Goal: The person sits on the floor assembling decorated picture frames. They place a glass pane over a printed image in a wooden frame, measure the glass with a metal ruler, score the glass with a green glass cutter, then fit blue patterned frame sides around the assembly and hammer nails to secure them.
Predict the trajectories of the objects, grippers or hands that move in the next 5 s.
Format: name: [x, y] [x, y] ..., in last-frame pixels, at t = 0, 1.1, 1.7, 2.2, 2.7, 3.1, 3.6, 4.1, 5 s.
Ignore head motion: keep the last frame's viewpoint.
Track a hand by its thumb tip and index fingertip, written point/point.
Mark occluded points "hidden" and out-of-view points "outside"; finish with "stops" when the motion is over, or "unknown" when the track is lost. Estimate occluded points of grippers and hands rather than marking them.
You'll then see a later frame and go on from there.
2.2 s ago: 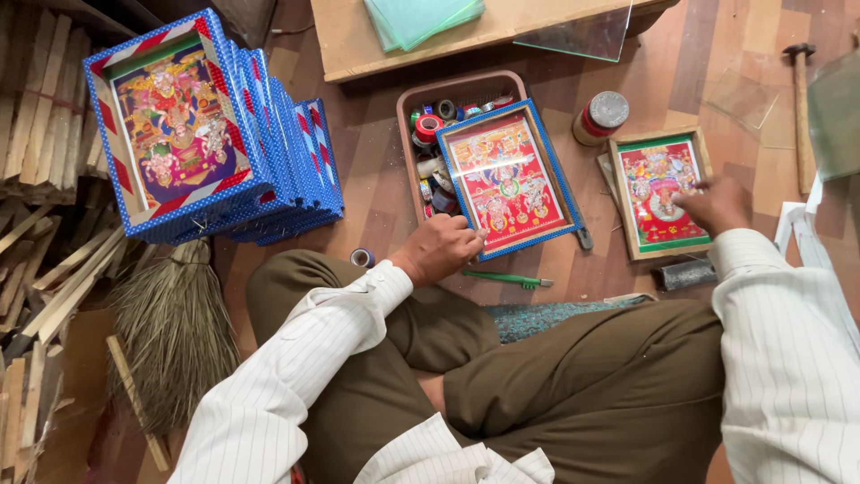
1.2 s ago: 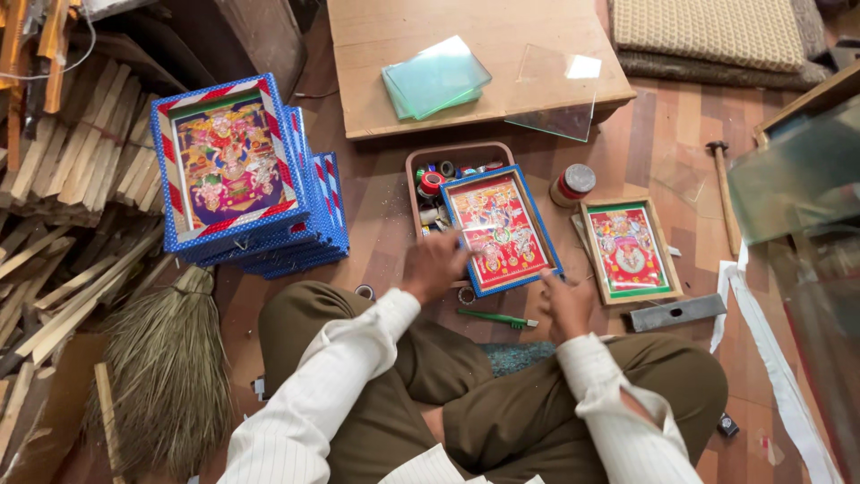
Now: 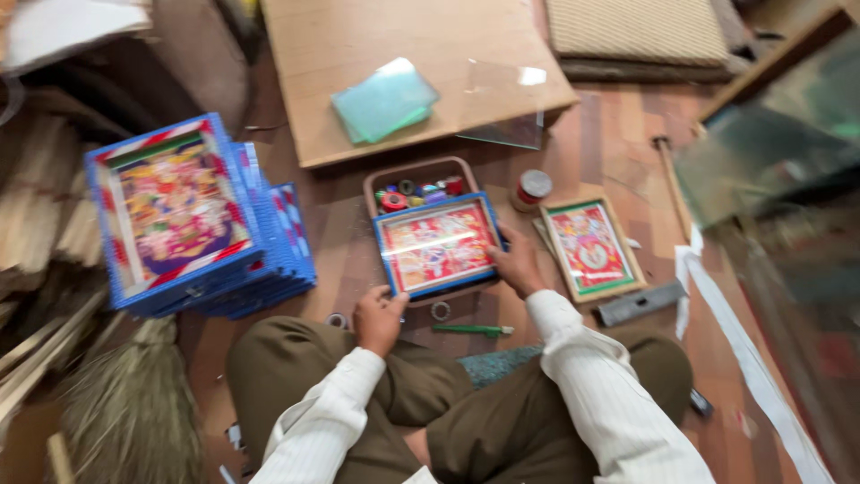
blue-edged picture frame with red print: [439, 247] [442, 248] [439, 249] [439, 247] [440, 245] [441, 244] [436, 258] [447, 283] [447, 283]
wooden picture frame with green-bordered print: [590, 249] [590, 249] [590, 249] [589, 246] [652, 191] [636, 224] [434, 228] [436, 241] [440, 242]
blue tape roll: hidden [413, 332] [389, 338] [384, 315] [379, 294] [369, 269] hidden hidden [373, 285]
left hand: [405, 295]/[391, 287] [437, 325]/[431, 309] [411, 323]/[408, 312] [385, 295]/[382, 288] [396, 272]/[394, 269] [384, 254]/[383, 250] [421, 288]/[385, 248] [412, 298]/[394, 289] [385, 281]/[366, 251]
right hand: [485, 243]/[496, 216] [595, 259]/[601, 260] [677, 238]/[676, 231] [560, 275]/[581, 274] [700, 215]/[697, 216] [688, 224]/[675, 224] [497, 258]/[488, 251] [500, 279]/[510, 235] [519, 217]/[532, 202]

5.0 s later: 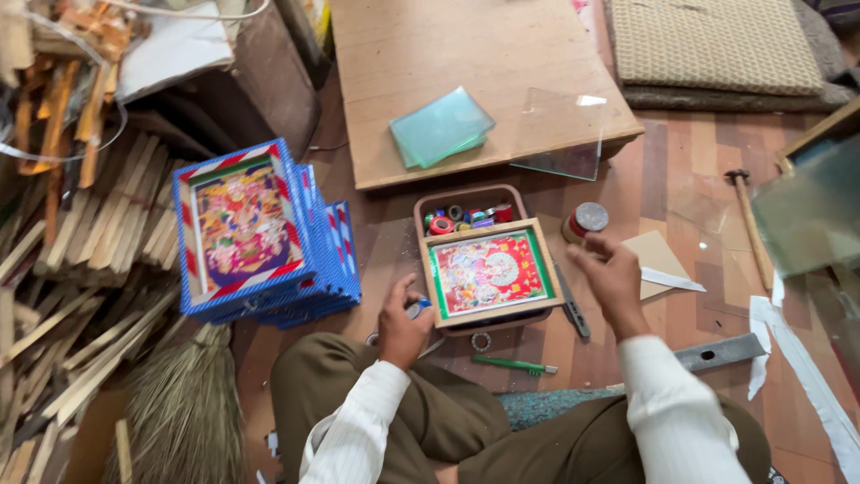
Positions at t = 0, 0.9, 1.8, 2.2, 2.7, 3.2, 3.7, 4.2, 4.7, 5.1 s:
clear glass pane: [558, 134] [571, 132] [491, 271] stops
blue tape roll: [417, 309] hidden [372, 167] stops
left hand: [429, 306]/[412, 274] [382, 166]/[347, 129] [435, 286]/[431, 273] [436, 296]/[420, 276] [450, 324]/[445, 295] stops
right hand: [572, 252]/[587, 237] [624, 169]/[619, 166] [563, 245]/[560, 231] [538, 262]/[546, 229] [545, 308]/[551, 268] stops

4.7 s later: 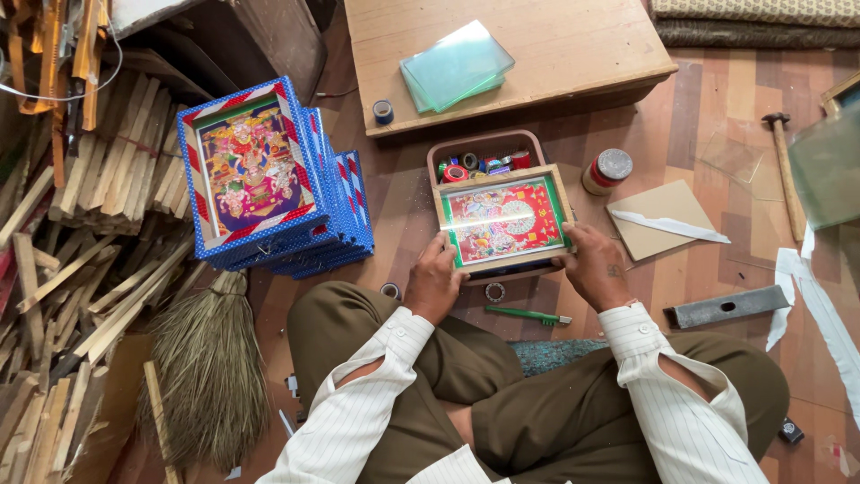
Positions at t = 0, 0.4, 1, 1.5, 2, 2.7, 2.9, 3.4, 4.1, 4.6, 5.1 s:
wooden picture frame with green-bordered print: [504, 219] [503, 219] [504, 222] [503, 222] [513, 235] [507, 220] stops
long dark metal ruler: [577, 233] [577, 233] [577, 233] [577, 233] [577, 233] [577, 233] [577, 233] [586, 235] [537, 202] [531, 212] [535, 217]
green glass cutter: [528, 315] [528, 315] [528, 315] [528, 315] [528, 315] [528, 315] [528, 315] [528, 315] [528, 315] [528, 315] [598, 307]
left hand: [462, 276]/[456, 250] [464, 273]/[456, 249] [461, 260]/[434, 231] [450, 247]/[439, 230] [487, 172]/[500, 165] [480, 163]/[482, 142] [458, 204]/[450, 183] [445, 227]/[440, 216] [463, 230]/[446, 206] [463, 235]/[448, 208] [467, 236]/[447, 204]
right hand: [557, 257]/[565, 225] [554, 258]/[565, 221] [548, 249]/[574, 220] [571, 229]/[568, 221] [496, 320]/[496, 296] [525, 305]/[532, 289] [618, 246]/[635, 234] [598, 281]/[607, 274] [546, 295]/[559, 287] [538, 297]/[557, 283] [513, 323]/[511, 321]

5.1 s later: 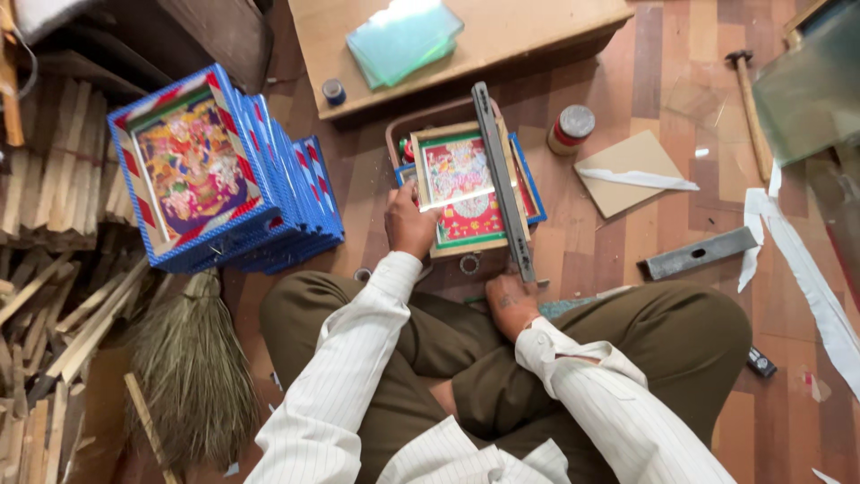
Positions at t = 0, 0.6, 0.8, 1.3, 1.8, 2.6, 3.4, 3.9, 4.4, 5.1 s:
green glass cutter: [564, 266] [670, 242] [650, 227] [652, 227] [568, 249] [540, 230] [522, 125] [521, 113] [555, 250] [521, 239]
left hand: [438, 211]/[415, 181] [505, 231]/[492, 149] [499, 231]/[489, 149] [498, 235]/[490, 154] [505, 235]/[494, 151] [509, 235]/[499, 152] [514, 241]/[502, 156] [512, 242]/[502, 156] [514, 240]/[503, 156] [499, 219]/[479, 170]
right hand: [496, 292]/[493, 290] [647, 252]/[637, 240] [651, 213]/[639, 211] [639, 217]/[617, 221] [551, 249]/[550, 232] [526, 227]/[528, 211] [511, 125]/[513, 118] [509, 117]/[509, 114] [538, 250]/[538, 239] [514, 253]/[530, 234]

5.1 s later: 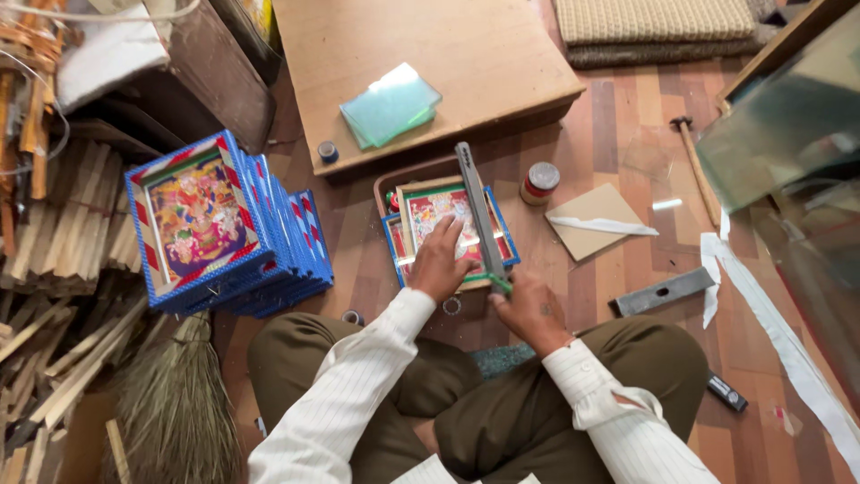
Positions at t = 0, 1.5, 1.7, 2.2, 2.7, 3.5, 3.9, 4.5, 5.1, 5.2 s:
clear glass pane: [445, 237] [441, 227] [438, 226] [434, 227] [439, 235] [446, 239] [447, 237] [458, 237] [461, 244] [464, 236]
green glass cutter: [500, 284] [521, 286] [516, 279] [529, 284] [530, 297] [540, 287] [553, 309] [564, 335] [591, 295] [599, 253]
left hand: [479, 266]/[459, 220] [489, 256]/[475, 252] [490, 245]/[472, 243] [487, 261]/[474, 257] [489, 294]/[480, 287] [416, 258]/[417, 251] [409, 249]/[412, 241] [415, 252]/[417, 236] [381, 223]/[431, 250] [375, 209]/[420, 234]
right hand: [494, 297]/[509, 279] [503, 258]/[501, 247] [502, 248]/[501, 234] [507, 265]/[508, 250] [504, 281]/[494, 280] [517, 267]/[505, 265] [524, 270]/[527, 255] [536, 291]/[533, 283] [548, 250]/[550, 242] [551, 232]/[553, 227]

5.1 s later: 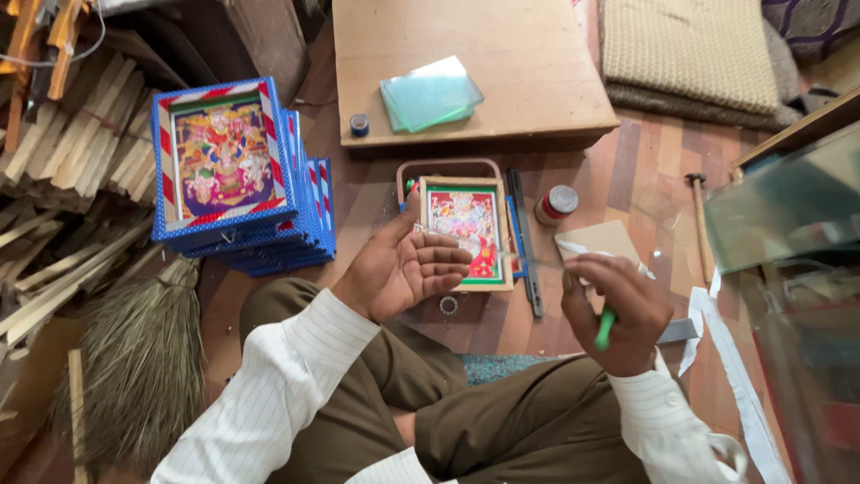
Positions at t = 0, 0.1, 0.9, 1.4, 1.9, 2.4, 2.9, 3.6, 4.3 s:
clear glass pane: [484, 246] [489, 240] [488, 303] [486, 305] [456, 295] [460, 255] [471, 248] [483, 248] [483, 250]
green glass cutter: [607, 323] [623, 284] [611, 280] [595, 283] [645, 268] [584, 243] [582, 252] [554, 260] [553, 264]
left hand: [409, 209]/[450, 246] [409, 193]/[443, 227] [548, 271]/[533, 264] [540, 271]/[520, 274] [527, 253]/[505, 255] [526, 188]/[512, 189] [552, 184]/[533, 187] [554, 196]/[538, 199] [559, 202]/[540, 206]
right hand: [573, 271]/[578, 264] [579, 254]/[582, 249] [562, 272]/[560, 259] [554, 271]/[558, 273] [593, 260]/[591, 257] [566, 247]/[578, 246] [540, 253]/[534, 247] [535, 254]/[535, 250] [533, 255]/[535, 249]

